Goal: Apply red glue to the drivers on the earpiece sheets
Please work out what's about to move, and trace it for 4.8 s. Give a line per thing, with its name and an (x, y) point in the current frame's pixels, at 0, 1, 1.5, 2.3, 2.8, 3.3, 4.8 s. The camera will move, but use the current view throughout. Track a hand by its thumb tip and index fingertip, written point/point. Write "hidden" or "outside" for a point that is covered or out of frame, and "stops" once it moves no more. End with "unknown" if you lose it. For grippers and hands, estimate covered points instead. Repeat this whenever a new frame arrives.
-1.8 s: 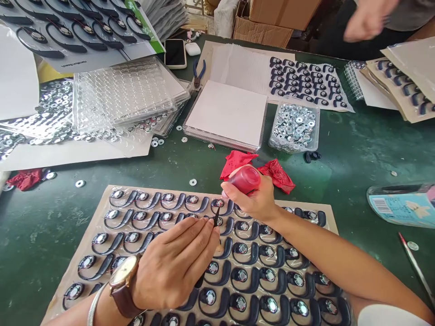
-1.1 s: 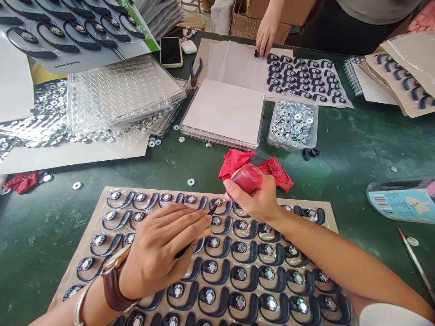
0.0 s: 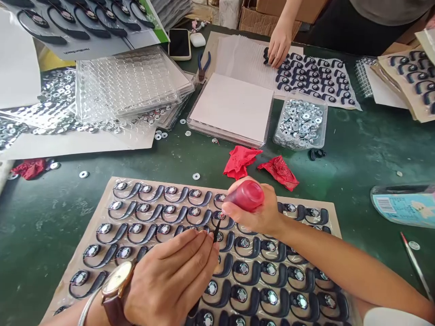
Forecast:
red glue squeeze bottle: (245, 197) (246, 192) (249, 192) (252, 192) (263, 179) (262, 202) (252, 219)
black tweezers: (214, 240) (215, 239) (212, 234) (188, 231) (192, 257) (209, 265) (213, 271)
left hand: (197, 283)/(218, 253) (192, 285)/(218, 255) (193, 253)/(216, 244) (198, 229)/(208, 226) (198, 252)/(218, 246) (194, 303)/(214, 276) (193, 314)/(216, 291)
right hand: (222, 206)/(232, 202) (225, 197)/(232, 198) (228, 196)/(236, 203) (228, 200)/(237, 199) (254, 187)/(250, 191) (247, 205)/(247, 206) (230, 229)/(237, 217)

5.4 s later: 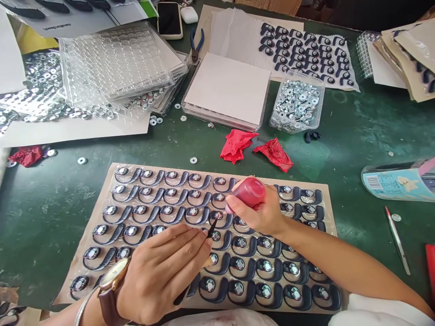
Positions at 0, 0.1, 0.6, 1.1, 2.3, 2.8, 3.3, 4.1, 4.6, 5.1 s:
red glue squeeze bottle: (247, 193) (249, 193) (244, 199) (244, 198) (243, 224) (242, 225) (244, 221) (250, 226) (255, 230) (255, 252)
black tweezers: (206, 240) (206, 239) (184, 236) (206, 244) (206, 277) (208, 277) (207, 276) (185, 282) (172, 281) (198, 312)
left hand: (189, 262)/(212, 249) (190, 258)/(212, 247) (192, 233)/(204, 229) (191, 273)/(210, 252) (195, 311)/(210, 287) (196, 313)/(212, 287) (193, 313)/(212, 288) (192, 276)/(207, 272) (193, 269)/(203, 268) outside/(204, 319)
right hand: (227, 200)/(234, 206) (228, 200)/(234, 205) (223, 212)/(229, 205) (224, 210)/(230, 197) (223, 239)/(228, 226) (221, 237)/(228, 227) (222, 232)/(227, 225) unknown

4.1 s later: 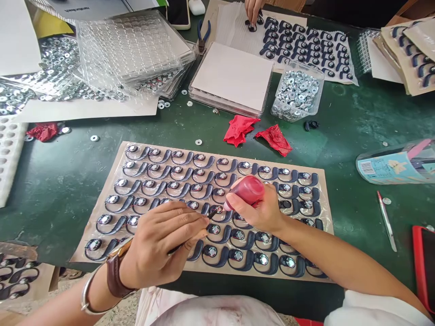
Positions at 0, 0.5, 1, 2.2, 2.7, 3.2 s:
red glue squeeze bottle: (249, 190) (254, 191) (253, 211) (245, 214) stops
black tweezers: (190, 235) (179, 233) (201, 262) (204, 265) stops
left hand: (197, 231)/(210, 227) (198, 227)/(206, 224) (195, 281)/(207, 267) (197, 292)/(209, 275) (199, 290)/(209, 275) (197, 285)/(210, 272)

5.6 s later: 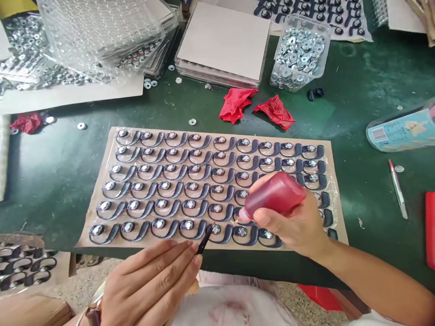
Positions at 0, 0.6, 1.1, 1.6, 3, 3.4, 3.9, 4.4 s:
red glue squeeze bottle: (273, 197) (229, 241) (232, 240) (235, 232) (239, 240) (241, 274) (368, 200) (401, 221)
black tweezers: (203, 244) (204, 272) (204, 270) (202, 271) (170, 268) (166, 268) (161, 290) (265, 249)
left hand: (178, 284)/(200, 266) (196, 303)/(207, 282) (189, 304)/(206, 279) (191, 303)/(206, 280) (184, 258)/(197, 260) (182, 255)/(195, 257) (183, 274)/(195, 273) (223, 284)/(215, 228)
right hand: (253, 214)/(255, 208) (216, 238)/(222, 221) (217, 234)/(226, 221) (217, 228)/(227, 220) (219, 231)/(228, 227) (219, 258)/(229, 234) (388, 193)/(384, 201) (230, 251)/(228, 250)

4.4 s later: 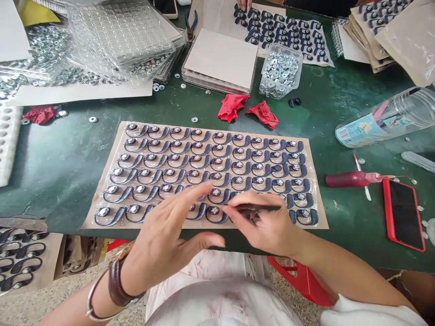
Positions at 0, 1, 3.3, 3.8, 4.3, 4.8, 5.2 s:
red glue squeeze bottle: (352, 179) (352, 179) hidden hidden (272, 76) (270, 160) (276, 188)
black tweezers: (257, 208) (245, 211) hidden hidden (165, 200) (205, 267) (226, 263)
left hand: (223, 238)/(218, 190) (215, 240)/(221, 209) unknown

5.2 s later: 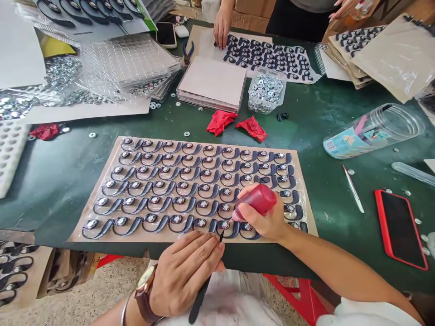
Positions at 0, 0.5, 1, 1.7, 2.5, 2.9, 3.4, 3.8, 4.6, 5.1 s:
red glue squeeze bottle: (256, 202) (247, 210) (249, 212) (251, 205) (253, 202) (254, 204) (252, 211) (267, 187) (248, 188) (251, 184)
black tweezers: (205, 282) (210, 279) (210, 280) (208, 281) (205, 277) (200, 259) (196, 235) (201, 256) (213, 249) (212, 246)
left hand: (215, 265)/(224, 248) (222, 262)/(227, 248) (222, 262)/(227, 248) (219, 260)/(226, 246) (217, 256)/(226, 247) (215, 243)/(225, 239) (211, 229)/(221, 230) (217, 241)/(228, 236) (224, 231)/(228, 222) (224, 230)/(228, 222)
right hand: (237, 207)/(240, 203) (228, 221)/(234, 210) (228, 221)/(235, 211) (231, 213)/(239, 210) (233, 207)/(241, 213) (233, 211)/(242, 214) (232, 223)/(240, 215) (247, 198)/(251, 198) (231, 196)/(236, 189) (233, 190)/(238, 187)

